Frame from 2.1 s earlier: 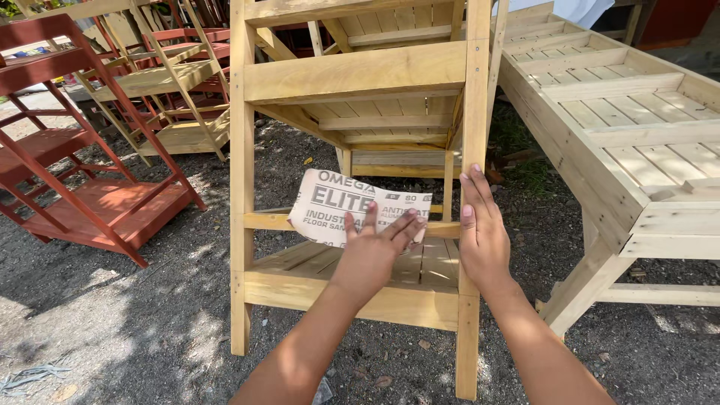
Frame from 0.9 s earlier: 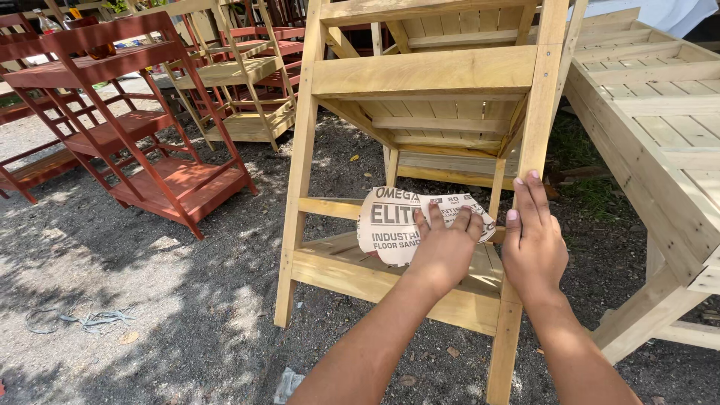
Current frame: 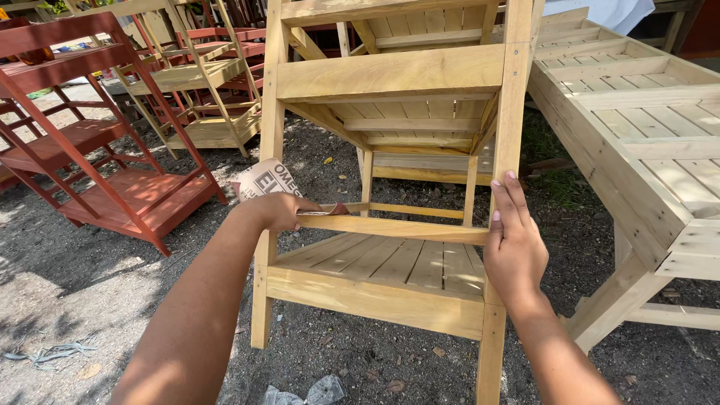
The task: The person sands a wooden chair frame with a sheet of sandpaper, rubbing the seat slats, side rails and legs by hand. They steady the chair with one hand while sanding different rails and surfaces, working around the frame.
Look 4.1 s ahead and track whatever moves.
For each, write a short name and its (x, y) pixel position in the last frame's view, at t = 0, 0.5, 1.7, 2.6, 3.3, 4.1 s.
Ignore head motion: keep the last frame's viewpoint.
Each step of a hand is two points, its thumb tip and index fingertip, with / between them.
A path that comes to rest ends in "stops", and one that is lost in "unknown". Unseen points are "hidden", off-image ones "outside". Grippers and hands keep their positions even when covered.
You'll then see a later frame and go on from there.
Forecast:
printed sheet of sandpaper: (273, 189) (328, 191) (376, 206) (380, 202) (379, 202) (454, 209)
left hand: (296, 229)/(320, 208) (367, 217)/(371, 213) (385, 208)/(369, 208) (384, 212)/(381, 216) (377, 216)/(370, 219) (450, 218)/(435, 225)
right hand: (499, 214)/(495, 182) (492, 217)/(488, 190) (479, 213)/(475, 192) (471, 217)/(467, 197) (471, 221)/(469, 198) (475, 217)/(473, 197)

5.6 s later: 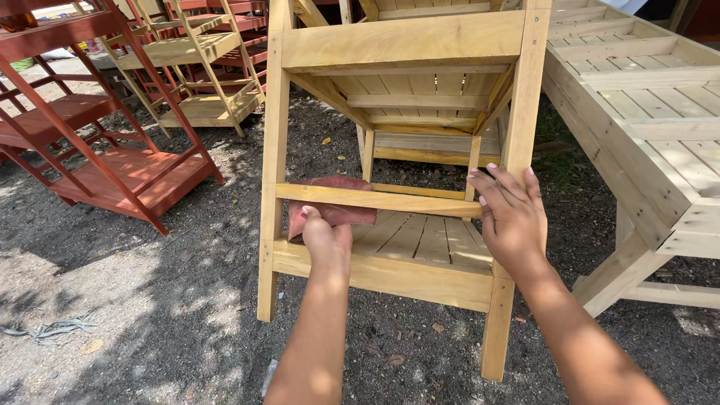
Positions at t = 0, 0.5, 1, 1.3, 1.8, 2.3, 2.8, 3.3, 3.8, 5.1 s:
printed sheet of sandpaper: (334, 210) (320, 205) (326, 207) (398, 230) (317, 213) (322, 212) (312, 202) (312, 264) (342, 363) (338, 361)
left hand: (300, 202)/(331, 180) (288, 201)/(306, 179) (292, 204)/(319, 182) (412, 214)/(419, 205) (359, 178)/(373, 175) (353, 173)/(334, 187) (373, 184)/(330, 174) (318, 217)/(316, 201) (312, 263)/(269, 252) (339, 371)/(333, 373)
right hand: (487, 198)/(473, 178) (493, 200)/(475, 179) (494, 201)/(477, 182) (492, 193)/(477, 178) (494, 190)/(479, 180) (495, 189)/(486, 181) (495, 196)/(494, 180) (493, 196)/(490, 185) (478, 207)/(480, 190) outside/(355, 400)

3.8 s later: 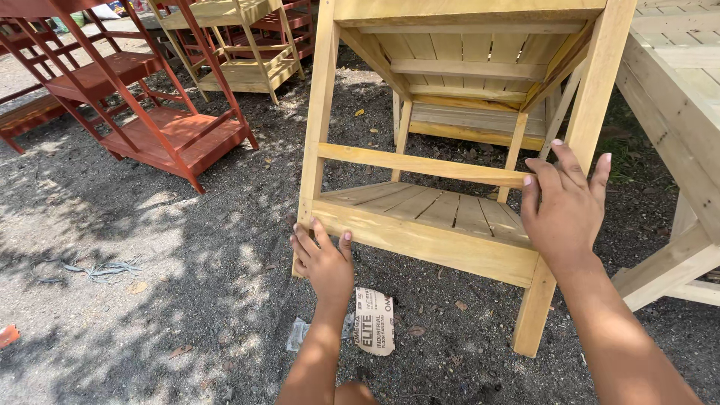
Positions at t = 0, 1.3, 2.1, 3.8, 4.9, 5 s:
printed sheet of sandpaper: (374, 321) (363, 323) (352, 301) (343, 175) (332, 142) (354, 154)
left hand: (350, 226)/(311, 213) (364, 332)/(357, 335) (358, 360)/(324, 314) (374, 150)/(363, 148) (357, 151)/(344, 144) (395, 156)/(385, 149)
right hand: (525, 181)/(529, 164) (380, 387)/(377, 360) (355, 339)/(341, 331) (596, 196)/(600, 171) (580, 192)/(612, 167) (581, 189)/(611, 166)

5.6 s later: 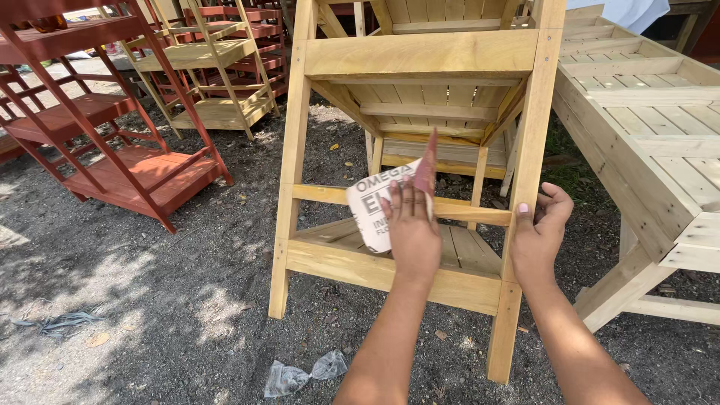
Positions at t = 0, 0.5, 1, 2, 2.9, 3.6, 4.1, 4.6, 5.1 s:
printed sheet of sandpaper: (391, 197) (352, 182) (319, 178) (378, 251) (381, 268) (412, 300) (405, 318) (371, 311) (288, 280)
left hand: (422, 203)/(410, 179) (400, 182)/(387, 195) (359, 177)/(353, 170) (420, 261)/(410, 236) (394, 301)/(380, 258) (429, 278)/(401, 258) (411, 292)/(390, 280) (398, 290)/(386, 276) (345, 270)/(349, 263)
right hand: (523, 202)/(545, 185) (522, 198)/(545, 179) (521, 195)/(546, 178) (523, 241)/(523, 229) (529, 236)/(527, 230) (437, 284)/(425, 263) (447, 273)/(431, 256) (442, 273)/(430, 260) (527, 252)/(514, 241)

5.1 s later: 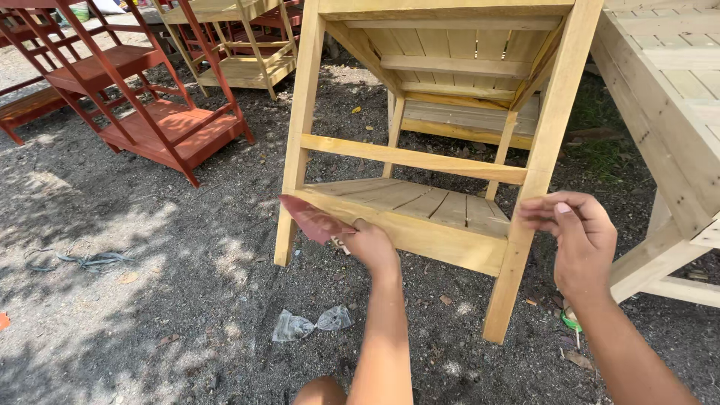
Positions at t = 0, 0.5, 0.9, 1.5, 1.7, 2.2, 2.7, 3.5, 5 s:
printed sheet of sandpaper: (318, 223) (427, 231) (348, 224) (535, 95) (539, 104) (401, 18) (454, 27) (472, 68) (354, 76)
left hand: (372, 217)/(376, 212) (458, 228)/(398, 242) (383, 214)/(359, 191) (561, 120)/(567, 67) (552, 137)/(565, 83) (441, 70)/(441, 4) (436, 61)/(496, 16) (409, 83)/(455, 61) (416, 78)/(416, 40)
right hand: (556, 204)/(544, 195) (521, 229)/(515, 226) (522, 218)/(512, 226) (645, 158)/(603, 149) (642, 161)/(604, 153) (550, 32)/(604, 4) (586, 29)/(626, 8) (597, 63)/(635, 51) (551, 75)/(569, 65)

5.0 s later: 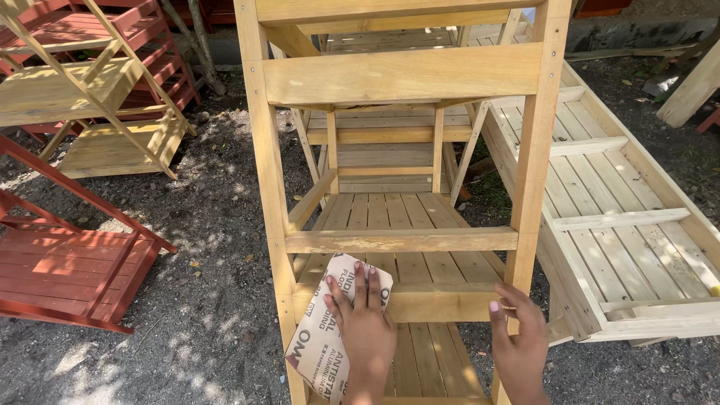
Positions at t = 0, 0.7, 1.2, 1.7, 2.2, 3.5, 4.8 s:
printed sheet of sandpaper: (335, 324) (429, 319) (377, 318) (427, 310) (415, 310) (436, 343) (338, 353)
left hand: (388, 311)/(375, 270) (450, 303)/(429, 282) (396, 310)/(383, 297) (449, 313)/(439, 296) (429, 333)/(426, 298) (461, 334)/(430, 309) (344, 323)/(317, 323)
right hand: (489, 310)/(497, 294) (507, 266)/(509, 248) (502, 270)/(500, 253) (506, 271)/(501, 250) (506, 274)/(500, 250) (507, 273)/(502, 250) (405, 315)/(374, 296)

